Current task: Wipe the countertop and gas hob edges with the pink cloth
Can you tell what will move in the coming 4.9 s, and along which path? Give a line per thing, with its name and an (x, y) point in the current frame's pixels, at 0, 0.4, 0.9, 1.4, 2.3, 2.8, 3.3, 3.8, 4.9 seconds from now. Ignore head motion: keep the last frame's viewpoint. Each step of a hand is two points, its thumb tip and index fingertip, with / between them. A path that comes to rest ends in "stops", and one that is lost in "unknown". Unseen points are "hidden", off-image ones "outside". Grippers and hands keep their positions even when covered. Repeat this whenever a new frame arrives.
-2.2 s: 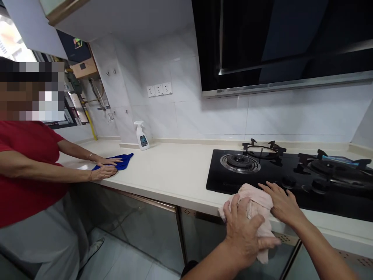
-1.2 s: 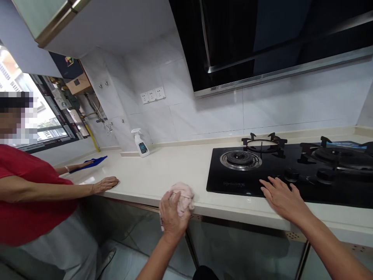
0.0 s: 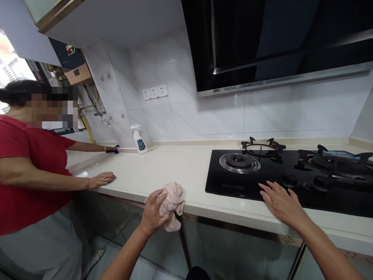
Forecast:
pink cloth: (171, 204) (192, 204) (252, 212) (242, 219) (262, 221) (358, 247) (239, 216) (270, 224) (244, 208)
left hand: (167, 209)/(168, 196) (197, 213)/(194, 198) (269, 236)/(260, 208) (264, 245)/(257, 211) (209, 189)/(206, 185) (211, 190)/(207, 185) (210, 185)/(206, 185) stops
right hand: (263, 193)/(259, 185) (262, 193)/(258, 184) (263, 194)/(259, 186) (254, 210)/(245, 198) (245, 223)/(239, 205) (338, 238)/(329, 209) (209, 215)/(213, 202) (262, 222)/(251, 199) (225, 189)/(223, 183)

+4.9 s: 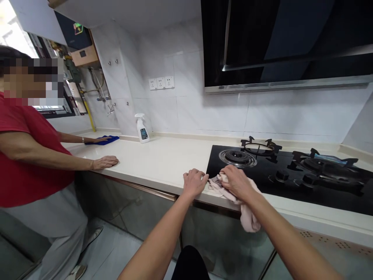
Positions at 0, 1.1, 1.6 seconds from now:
pink cloth: (239, 197) (278, 203) (332, 216)
right hand: (223, 180)/(221, 174) (264, 188)/(259, 178) (307, 182)/(324, 186)

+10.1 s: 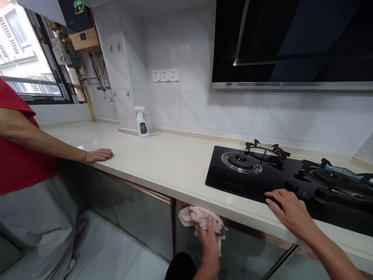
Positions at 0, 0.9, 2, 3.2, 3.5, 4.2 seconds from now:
pink cloth: hidden (192, 217) (196, 218) (176, 210) (154, 197) (181, 200)

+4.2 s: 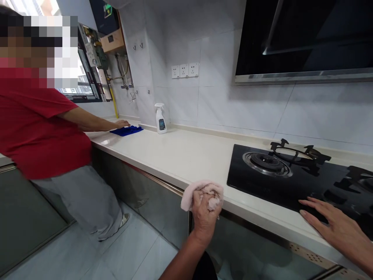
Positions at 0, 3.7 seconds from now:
pink cloth: (202, 196) (178, 212)
left hand: (216, 198)/(213, 197) (172, 200)/(172, 203)

